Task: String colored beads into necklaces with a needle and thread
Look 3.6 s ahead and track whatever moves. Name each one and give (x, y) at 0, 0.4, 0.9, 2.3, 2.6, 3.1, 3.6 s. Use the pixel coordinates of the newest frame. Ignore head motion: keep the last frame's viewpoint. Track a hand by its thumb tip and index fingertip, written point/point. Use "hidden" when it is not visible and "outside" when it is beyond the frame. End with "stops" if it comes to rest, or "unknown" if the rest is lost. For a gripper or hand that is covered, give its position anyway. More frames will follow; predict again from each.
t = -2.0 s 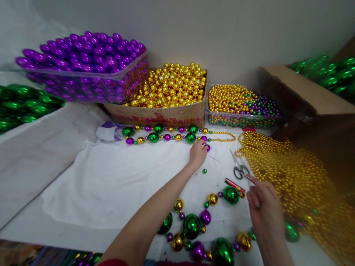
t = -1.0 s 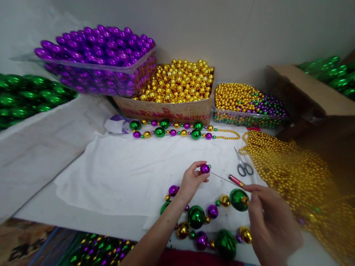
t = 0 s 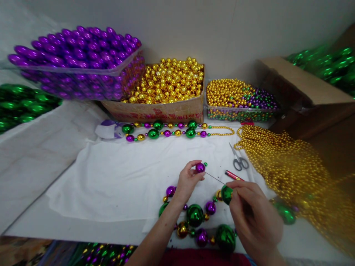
large round purple bead: (200, 168) (202, 169) (228, 165) (240, 175) (243, 179) stops
small green bead: (205, 164) (205, 164) hidden hidden (199, 156) stops
long thin needle: (219, 180) (212, 177) (223, 162) (220, 150) (222, 163) stops
left hand: (206, 173)/(201, 162) (208, 175)/(203, 163) (214, 168)/(219, 162) (207, 163)/(209, 160) (196, 158)/(197, 154) (194, 159)/(195, 157) (195, 159)/(194, 157)
right hand: (234, 196)/(231, 193) (220, 191)/(214, 188) (235, 170)/(233, 171) (244, 164)/(243, 164) (244, 171)/(242, 165) (245, 173)/(245, 169) (242, 173)/(241, 170)

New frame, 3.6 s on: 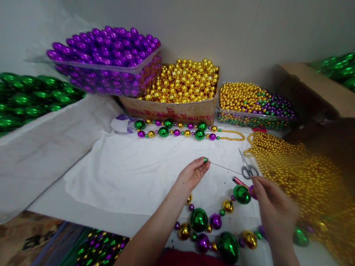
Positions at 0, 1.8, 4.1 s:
large round purple bead: (254, 191) hidden (184, 173)
small green bead: (206, 160) hidden (178, 171)
green, purple and gold bead necklace: (212, 230) (211, 225) (217, 219)
left hand: (204, 161)/(203, 159) (205, 167)/(205, 171) unknown
right hand: (254, 182)/(253, 178) (296, 163)/(298, 170) (335, 188)/(323, 172)

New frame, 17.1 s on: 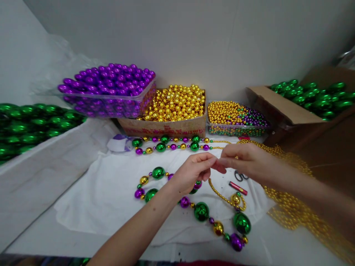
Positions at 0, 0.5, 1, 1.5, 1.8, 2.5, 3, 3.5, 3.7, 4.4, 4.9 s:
large round purple bead: (193, 190) hidden hidden hidden hidden (209, 195) (209, 198) stops
small green bead: (198, 183) hidden hidden hidden hidden hidden hidden (210, 199) (211, 197) stops
green, purple and gold bead necklace: (192, 205) (206, 210) (205, 210) (204, 210) (202, 206) (204, 205) (209, 207) (206, 207) (207, 206) (208, 205) (205, 206)
black-handled scissors: (239, 173) (239, 173) (239, 173) (239, 173) (239, 173) (239, 173) (239, 173) (247, 164) (260, 200) (253, 179) (240, 172)
left hand: (218, 159)/(220, 168) (229, 189)/(227, 198) (229, 188)/(227, 195) (227, 183)/(229, 192) (224, 185)/(226, 190) (225, 175)/(223, 180) (232, 179)/(229, 183) (222, 181)/(218, 184) (222, 180)/(218, 182) (221, 178)/(216, 181) (217, 178)/(214, 181)
right hand: (218, 162)/(227, 173) (256, 146)/(257, 153) (234, 188)/(224, 180) (231, 185)/(227, 181) (232, 182)/(234, 189) (227, 174)/(222, 176) (245, 165)/(247, 165) (247, 169)/(247, 165) (271, 203)/(253, 199) (250, 179)/(246, 177) (245, 176)/(244, 176)

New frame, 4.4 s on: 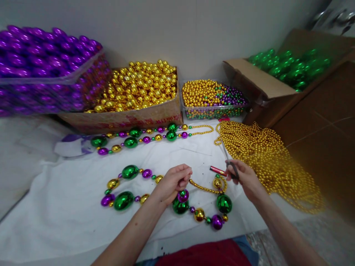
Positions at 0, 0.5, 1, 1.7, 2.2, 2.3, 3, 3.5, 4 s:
green, purple and gold bead necklace: (180, 205) (177, 206) (176, 207) (175, 209) (176, 210) (177, 212) (180, 204) (174, 200) (175, 200)
black-handled scissors: (230, 163) (219, 157) stops
left hand: (193, 171)/(190, 174) (189, 172)/(187, 175) (189, 172)/(186, 175) (190, 170)/(191, 173) (195, 176)/(197, 180) (199, 176)/(201, 181) (200, 180)/(200, 178) (203, 189)/(205, 182) (202, 180)/(201, 182)
right hand: (226, 165)/(223, 163) (224, 161)/(223, 160) (233, 161)/(234, 165) (189, 177)/(190, 175) (205, 178)/(206, 180) (203, 178)/(203, 180) (202, 189)/(204, 190) (206, 177)/(209, 183) (206, 179)/(210, 183)

